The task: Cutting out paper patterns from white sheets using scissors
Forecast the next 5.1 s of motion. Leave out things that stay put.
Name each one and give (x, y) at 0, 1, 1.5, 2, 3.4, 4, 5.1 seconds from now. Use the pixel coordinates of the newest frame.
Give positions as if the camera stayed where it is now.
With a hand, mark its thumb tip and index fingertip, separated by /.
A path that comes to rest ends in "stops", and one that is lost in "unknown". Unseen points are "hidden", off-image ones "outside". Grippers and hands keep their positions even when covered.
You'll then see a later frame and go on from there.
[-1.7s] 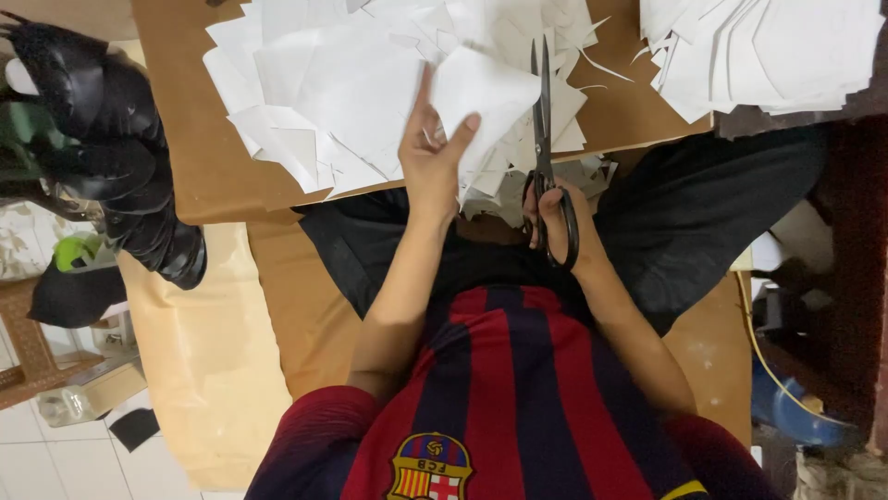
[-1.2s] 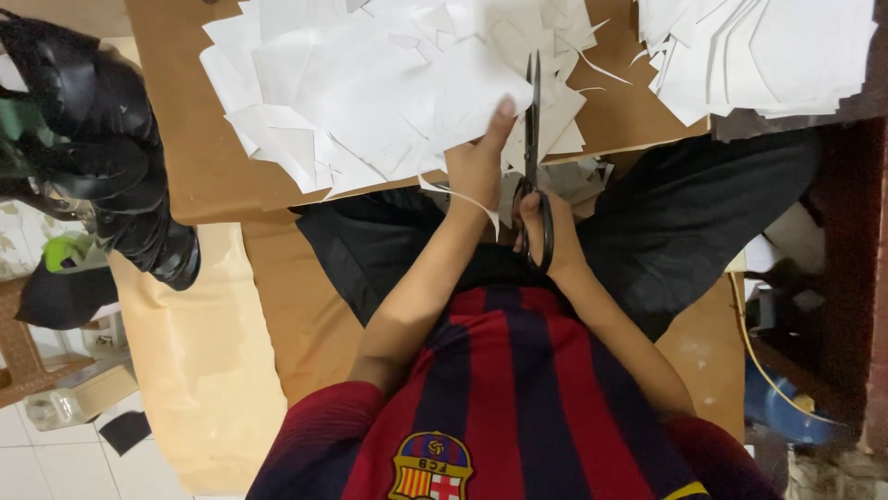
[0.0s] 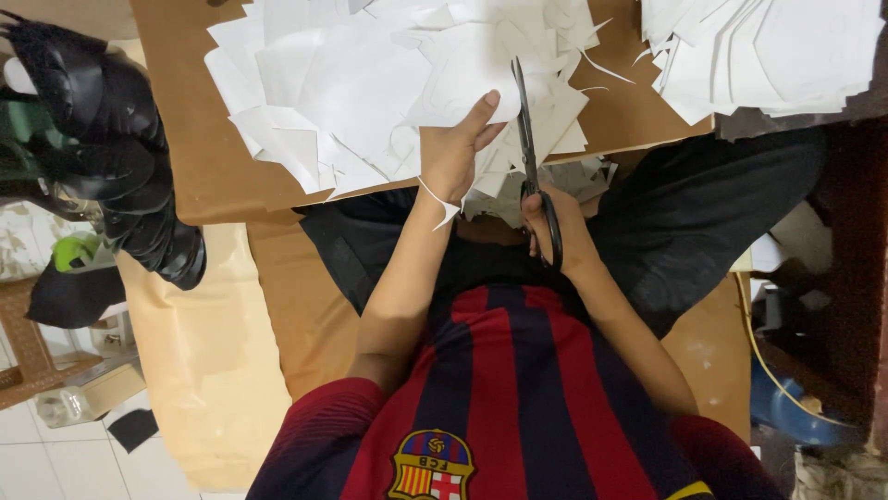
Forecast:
white paper piece with rounded pattern: (466, 81) (472, 90) (488, 101) (488, 101) (472, 93) (472, 88) (468, 84)
left hand: (491, 99)/(482, 88) (490, 113)/(481, 97) (518, 133)/(476, 109) (517, 133)/(485, 109) (492, 116)/(486, 110) (481, 114)/(473, 97) (477, 105)/(467, 78)
right hand: (530, 201)/(529, 224) (536, 209)/(511, 168) (547, 200)/(514, 185) (546, 202)/(528, 208) (542, 208)/(519, 212) (544, 204)/(528, 224) (517, 211)/(526, 230)

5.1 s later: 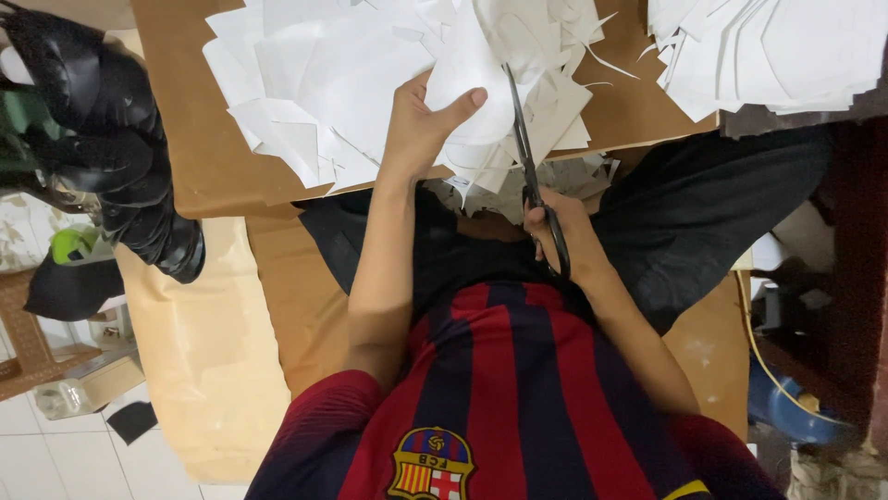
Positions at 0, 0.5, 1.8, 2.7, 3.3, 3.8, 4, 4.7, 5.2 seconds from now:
black scissors: (529, 167) (529, 168) (542, 177) (552, 165) (540, 170) (534, 168) (530, 170) (539, 169) (545, 172)
white paper piece with rounded pattern: (472, 76) (477, 89) (502, 151) (499, 104) (475, 75) (467, 65) (466, 67) (489, 85) (463, 66)
left hand: (482, 98)/(471, 71) (489, 116)/(478, 74) (502, 130)/(504, 128) (524, 116)/(505, 111) (479, 107)/(471, 90) (470, 93)/(462, 76) (476, 92)/(461, 77) (498, 107)/(484, 92) (462, 100)/(443, 64)
right hand: (520, 207)/(530, 226) (523, 211)/(524, 222) (526, 219)/(506, 208) (533, 211)/(515, 194) (544, 215)/(524, 219) (524, 211)/(529, 228) (522, 223)/(526, 227) (527, 203)/(530, 228) (544, 213)/(526, 208)

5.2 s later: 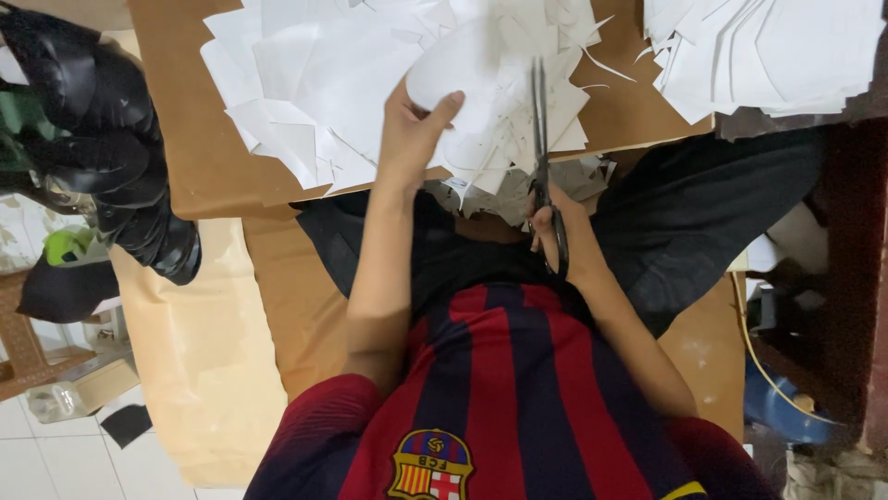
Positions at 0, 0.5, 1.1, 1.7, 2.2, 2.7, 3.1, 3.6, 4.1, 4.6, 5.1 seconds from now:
black scissors: (542, 172) (527, 174) (527, 174) (527, 178) (539, 172) (545, 174) (546, 174) (541, 175) (543, 185) (543, 190) (543, 182)
white paper piece with rounded pattern: (461, 67) (493, 67) (522, 72) (515, 90) (501, 104) (509, 106) (515, 105) (501, 102) (514, 140) (547, 138) (548, 126)
left hand: (460, 101)/(441, 65) (483, 106)/(436, 15) (495, 118)/(482, 65) (488, 121)/(482, 93) (491, 126)/(482, 109) (504, 135)/(491, 98) (507, 136)/(494, 101) (510, 143)/(450, 62) (508, 117)/(506, 111) (526, 123)/(517, 132) (523, 120)/(523, 133)
right hand: (542, 213)/(524, 208) (528, 224)/(523, 231) (540, 231)/(514, 218) (556, 230)/(509, 228) (577, 226)/(516, 232) (561, 231)/(523, 229) (550, 229)/(526, 224) (536, 224)/(533, 230) (564, 210)/(527, 217) (568, 187)/(524, 213) (533, 190)/(525, 212)

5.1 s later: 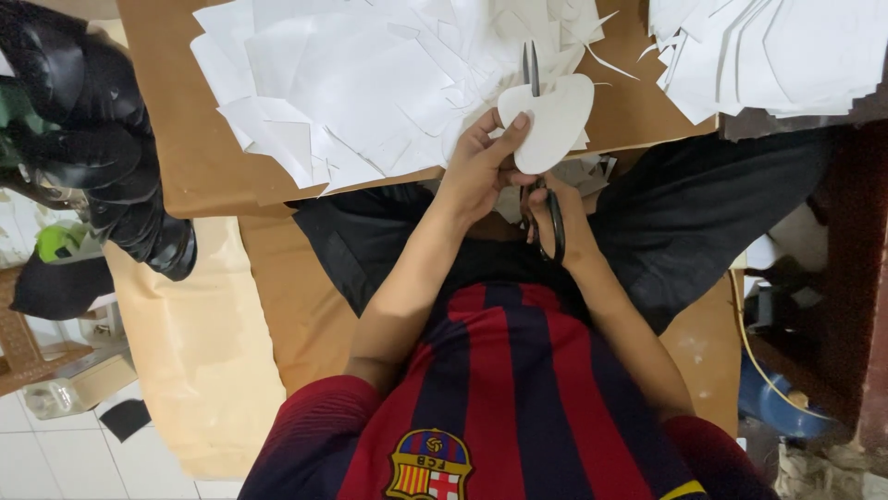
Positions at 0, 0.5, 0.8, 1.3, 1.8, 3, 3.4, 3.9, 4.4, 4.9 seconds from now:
black scissors: (541, 178) (541, 166) (582, 137) (574, 135) (553, 135) (541, 142) (535, 147) (532, 152) (525, 157) (546, 150)
white paper piece with rounded pattern: (547, 121) (545, 105) (534, 24) hidden hidden hidden hidden hidden hidden hidden
long white paper sheet: hidden hidden hidden hidden hidden (439, 74) (440, 85) (457, 75) (429, 77) (497, 133)
left hand: (522, 115)/(522, 128) (519, 110)/(522, 113) (521, 56)/(525, 39) (507, 79)/(518, 64) (441, 101)/(439, 90) (414, 84)/(379, 59) (413, 71)/(411, 103) (413, 70)/(398, 33) (391, 85)/(378, 51) (479, 114)/(475, 101)
right hand: (532, 186)/(523, 208) (539, 167)/(531, 194) (587, 161)/(557, 189) (575, 154)/(553, 187) (549, 154)/(534, 187) (536, 160)/(528, 189) (526, 171)/(523, 190) (522, 180)/(521, 196) (516, 189)/(509, 195) (530, 163)/(523, 181)

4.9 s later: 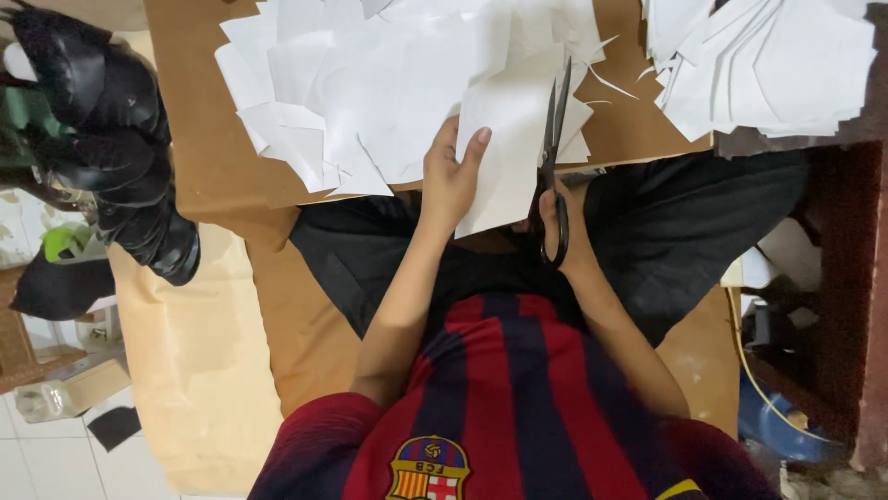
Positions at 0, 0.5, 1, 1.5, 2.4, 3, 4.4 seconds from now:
black scissors: (549, 164) (553, 161) (558, 165) (558, 165) (535, 179) (537, 159) (532, 176)
long white paper sheet: (502, 147) (506, 154) (517, 156) (511, 156) (446, 116) (468, 121) (452, 101)
left hand: (487, 128)/(482, 117) (492, 137)/(490, 128) (503, 143)/(499, 136) (497, 141)/(494, 131) (489, 142)/(503, 134) (503, 121)/(496, 109) (491, 121)/(483, 123)
right hand: (535, 176)/(526, 194) (553, 199)/(530, 171) (560, 199)/(528, 184) (557, 199)/(534, 206) (544, 205)/(522, 236) (531, 177)/(521, 175) (537, 219)/(523, 223)

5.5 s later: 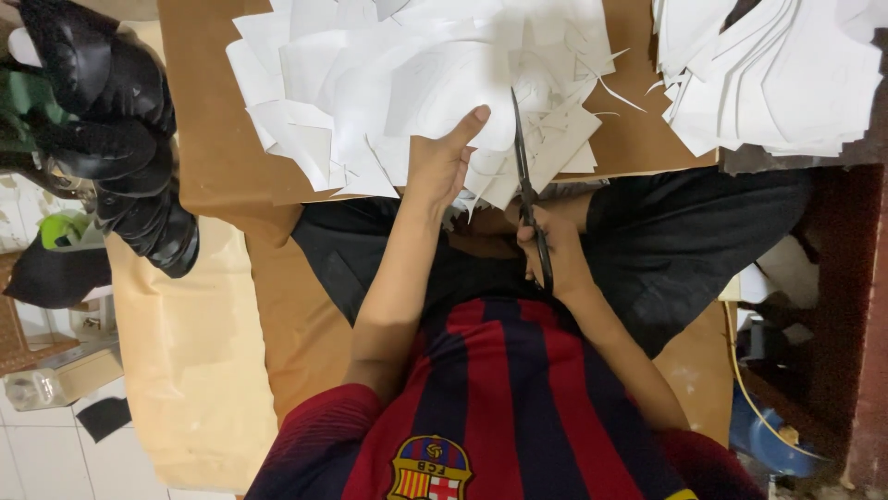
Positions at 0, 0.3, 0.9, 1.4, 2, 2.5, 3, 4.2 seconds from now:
long white paper sheet: (452, 94) (465, 114) (461, 111) (469, 112) (470, 87) (483, 80) (484, 84) (501, 91)
left hand: (482, 120)/(464, 104) (502, 138)/(484, 122) (498, 119)/(480, 109) (500, 131)/(480, 108) (496, 113)/(409, 50) (501, 128)/(459, 57) (488, 121)/(467, 43) (493, 133)/(492, 54)
right hand: (514, 221)/(527, 247) (526, 212)/(524, 238) (523, 221)/(525, 245) (538, 218)/(526, 246) (531, 227)/(526, 247) (538, 223)/(523, 233) (528, 231)/(529, 252) (510, 239)/(523, 252)

